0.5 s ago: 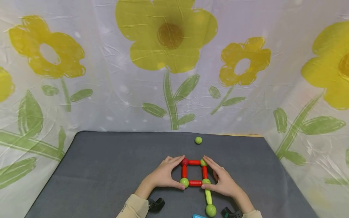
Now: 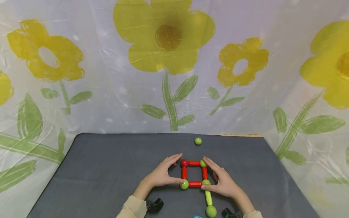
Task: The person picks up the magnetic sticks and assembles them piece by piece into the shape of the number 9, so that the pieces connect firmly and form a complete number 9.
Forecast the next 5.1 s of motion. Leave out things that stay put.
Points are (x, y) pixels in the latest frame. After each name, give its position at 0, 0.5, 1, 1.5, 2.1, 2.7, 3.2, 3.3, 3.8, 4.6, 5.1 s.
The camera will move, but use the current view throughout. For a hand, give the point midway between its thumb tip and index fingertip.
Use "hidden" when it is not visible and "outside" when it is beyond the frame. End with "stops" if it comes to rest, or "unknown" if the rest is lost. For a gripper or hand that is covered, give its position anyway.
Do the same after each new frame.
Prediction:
left hand: (180, 165) (190, 198) (195, 216) outside (193, 210) (192, 212) (193, 211) (193, 211) (191, 210) (192, 207) (182, 161)

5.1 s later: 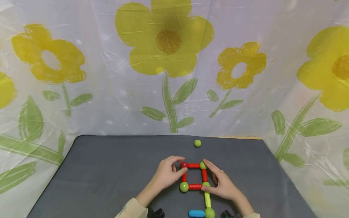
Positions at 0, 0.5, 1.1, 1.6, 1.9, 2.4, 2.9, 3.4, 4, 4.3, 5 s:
green magnetic ball: (197, 144) (197, 144) (198, 143) (196, 143) (188, 157) (182, 201) (184, 212) stops
left hand: (182, 162) (187, 138) (195, 142) (193, 143) (185, 156) (180, 199) (182, 210) stops
right hand: (198, 171) (197, 171) (197, 171) (197, 170) (198, 171) (198, 171) (198, 171) (202, 173) (194, 211) (193, 212) (199, 195)

